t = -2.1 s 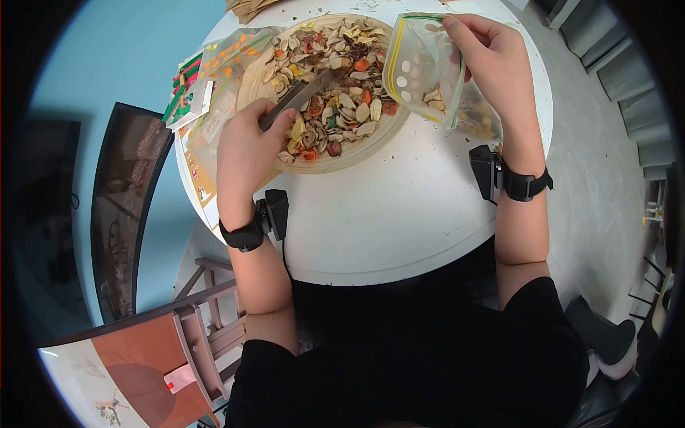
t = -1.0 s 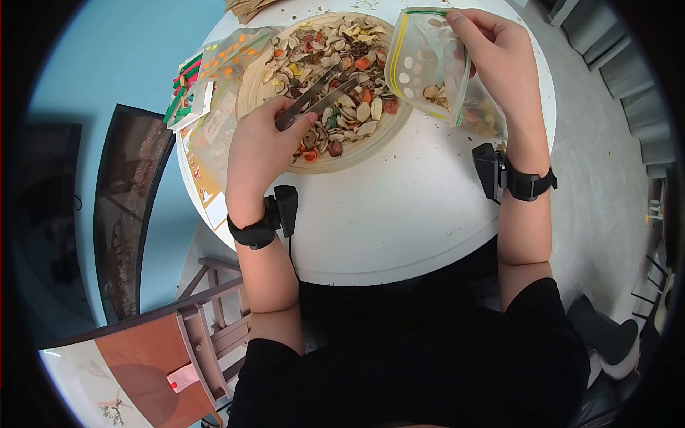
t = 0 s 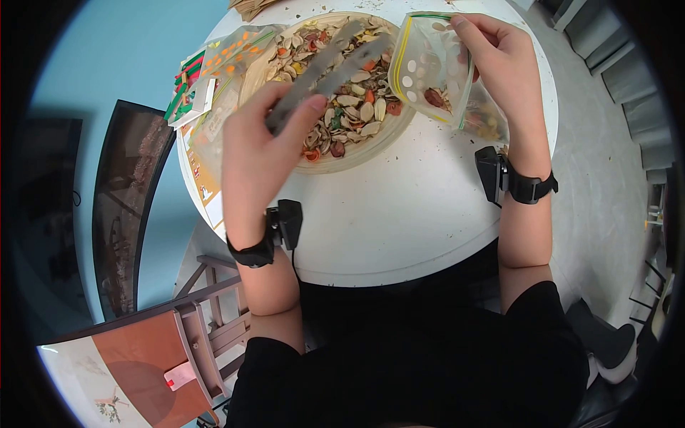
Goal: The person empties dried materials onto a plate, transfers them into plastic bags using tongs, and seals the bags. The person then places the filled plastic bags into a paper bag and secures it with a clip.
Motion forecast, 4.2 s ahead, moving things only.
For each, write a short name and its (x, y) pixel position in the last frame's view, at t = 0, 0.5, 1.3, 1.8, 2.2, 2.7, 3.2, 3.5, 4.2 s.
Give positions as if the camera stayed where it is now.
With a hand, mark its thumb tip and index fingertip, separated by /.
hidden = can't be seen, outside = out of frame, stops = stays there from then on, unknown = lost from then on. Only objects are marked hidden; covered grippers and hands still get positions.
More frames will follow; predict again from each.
metal tongs: (326, 73) (264, 124) (300, 108) (340, 92) (308, 123) (285, 120) (295, 104) (331, 100) (303, 99)
left hand: (320, 100)/(305, 107) (257, 139)/(244, 160) (294, 127)/(278, 135) (331, 119)/(315, 119) (297, 150)/(280, 142) (278, 146)/(264, 141) (292, 123)/(276, 124) (326, 120)/(304, 118) (300, 116)/(278, 118)

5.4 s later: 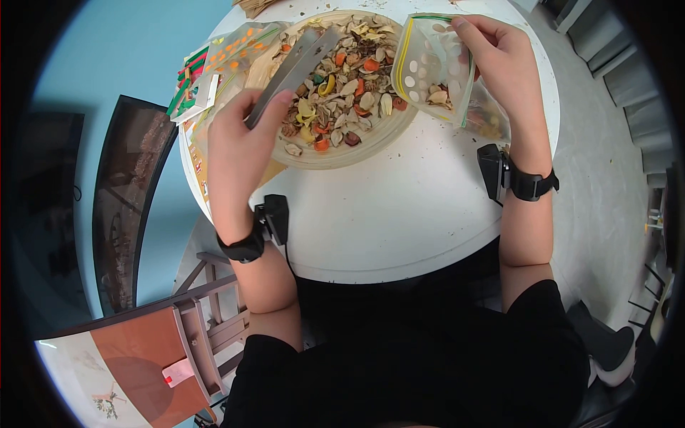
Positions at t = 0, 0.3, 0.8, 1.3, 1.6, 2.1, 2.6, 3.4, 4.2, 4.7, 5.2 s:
metal tongs: (290, 74) (295, 101) (312, 97) (324, 82) (314, 70) (331, 96) (315, 92) (318, 66) (296, 106) (299, 98) (323, 82)
clear zip bag with white dots and yellow-green seal: (433, 70) (434, 69) (432, 70) (429, 71) (435, 68) (438, 66) (433, 69) (436, 66) (479, 72) (452, 74) (422, 76)
left hand: (288, 93)/(276, 107) (291, 114)/(273, 128) (307, 113)/(289, 124) (320, 109)/(301, 120) (312, 93)/(296, 101) (325, 118)/(300, 118) (309, 112)/(291, 124) (315, 94)/(301, 95) (293, 122)/(273, 133) (293, 114)/(280, 130) (312, 106)/(302, 114)
right hand: (455, 21)/(448, 28) (455, 21)/(448, 28) (451, 22)/(444, 28) (447, 22)/(441, 29) (457, 21)/(449, 27) (467, 19)/(453, 25) (453, 21)/(446, 26) (455, 25)/(448, 23) (500, 21)/(501, 14) (465, 27)/(460, 31) (430, 24)/(425, 25)

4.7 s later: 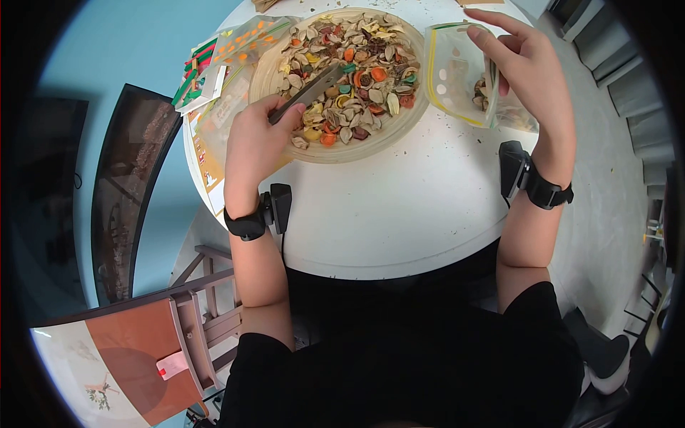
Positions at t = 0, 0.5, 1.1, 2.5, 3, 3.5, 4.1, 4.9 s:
metal tongs: (308, 92) (335, 76) (315, 33) (279, 75) (313, 90) (318, 81) (382, 71) (332, 95)
clear zip bag with white dots and yellow-green seal: (462, 75) (433, 75) (458, 55) (457, 55) (451, 58) (443, 61) (446, 63) (450, 57)
left hand: (302, 107)/(287, 122) (324, 99)/(313, 106) (313, 50)/(290, 58) (272, 84)/(257, 107) (312, 109)/(291, 111) (311, 99)/(295, 109) (371, 94)/(355, 93) (327, 110)/(308, 114)
right hand: (477, 30)/(472, 33) (443, 25)/(437, 26) (500, 7)/(486, 10) (492, 12)/(481, 16) (485, 13)/(475, 13) (474, 11)/(466, 18) (467, 18)/(460, 22) (485, 13)/(472, 20)

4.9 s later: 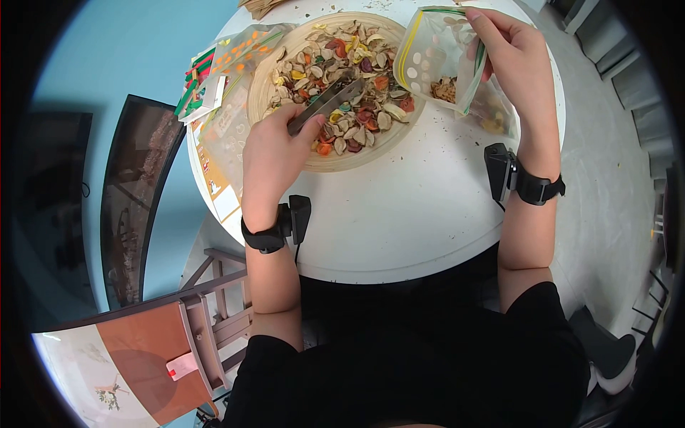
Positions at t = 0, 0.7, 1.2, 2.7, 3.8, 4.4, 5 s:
metal tongs: (325, 104) (282, 66) (282, 113) (366, 73) (305, 102) (329, 66) (310, 97)
left hand: (321, 119)/(304, 123) (275, 92)/(271, 99) (278, 126)/(264, 139) (356, 96)/(342, 107) (298, 121)/(283, 132) (328, 91)/(312, 98) (307, 115)/(284, 117)

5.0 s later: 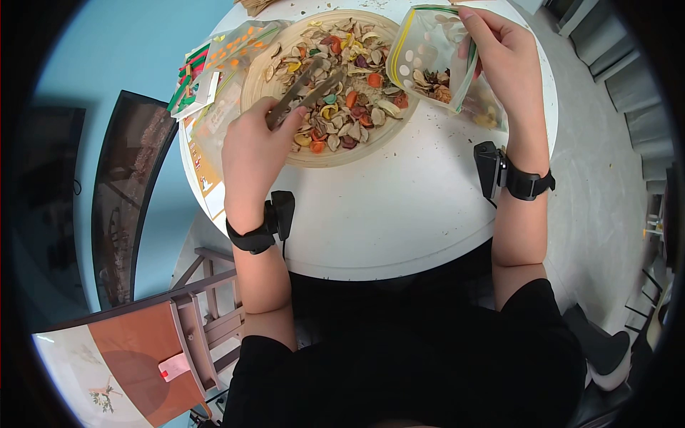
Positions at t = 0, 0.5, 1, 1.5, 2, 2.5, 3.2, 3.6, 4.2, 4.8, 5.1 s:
metal tongs: (305, 93) (304, 93) (303, 84) (333, 68) (329, 79) (317, 85) (306, 97) (307, 94) (354, 67) (249, 114) (260, 127)
clear zip bag with white dots and yellow-green seal: (432, 59) (431, 58) (430, 58) (432, 59) (435, 57) (431, 58) (432, 58) (433, 58) (420, 69) (480, 47) (482, 62)
left hand: (302, 111)/(278, 112) (299, 110)/(279, 112) (297, 100)/(282, 115) (325, 94)/(312, 102) (328, 95)/(302, 100) (311, 102)/(294, 110) (303, 112)/(281, 116) (302, 108)/(285, 117) (347, 91)/(327, 98) (245, 130)/(234, 145) (254, 138)/(243, 153)
right hand: (466, 9)/(452, 22) (460, 12)/(451, 20) (458, 14)/(449, 19) (462, 13)/(454, 18) (468, 7)/(455, 23) (465, 6)/(452, 22) (464, 9)/(449, 21) (465, 8)/(449, 17) (446, 17)/(432, 32) (524, 21)/(511, 19) (513, 20)/(501, 19)

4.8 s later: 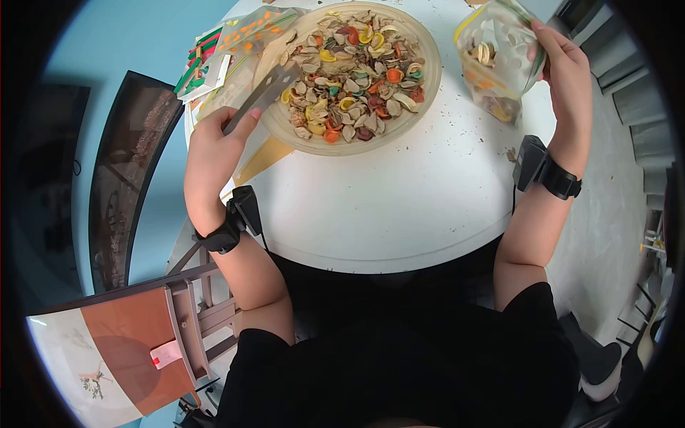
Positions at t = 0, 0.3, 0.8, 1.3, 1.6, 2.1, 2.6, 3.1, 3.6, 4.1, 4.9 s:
metal tongs: (262, 96) (272, 111) (308, 106) (315, 88) (314, 72) (352, 49) (326, 101) (323, 99) (321, 71) (349, 38) (334, 89)
clear zip bag with white dots and yellow-green seal: (498, 49) (500, 64) (476, 72) (491, 62) (469, 65) (467, 60) stops
left hand: (257, 112)/(244, 128) (266, 121)/(252, 136) (309, 112)/(286, 119) (309, 100)/(292, 112) (308, 91)/(288, 107) (348, 72)/(327, 79) (318, 120)/(292, 121) (317, 114)/(293, 123) (316, 94)/(298, 112) (346, 65)/(327, 83) (330, 104)/(308, 106)
right hand: (543, 29)/(530, 25) (534, 27)/(521, 24) (495, 40)/(490, 30) (525, 26)/(517, 5) (496, 20)/(487, 9) (502, 14)/(492, 10) (504, 14)/(493, 6) (502, 15)/(489, 5) stops

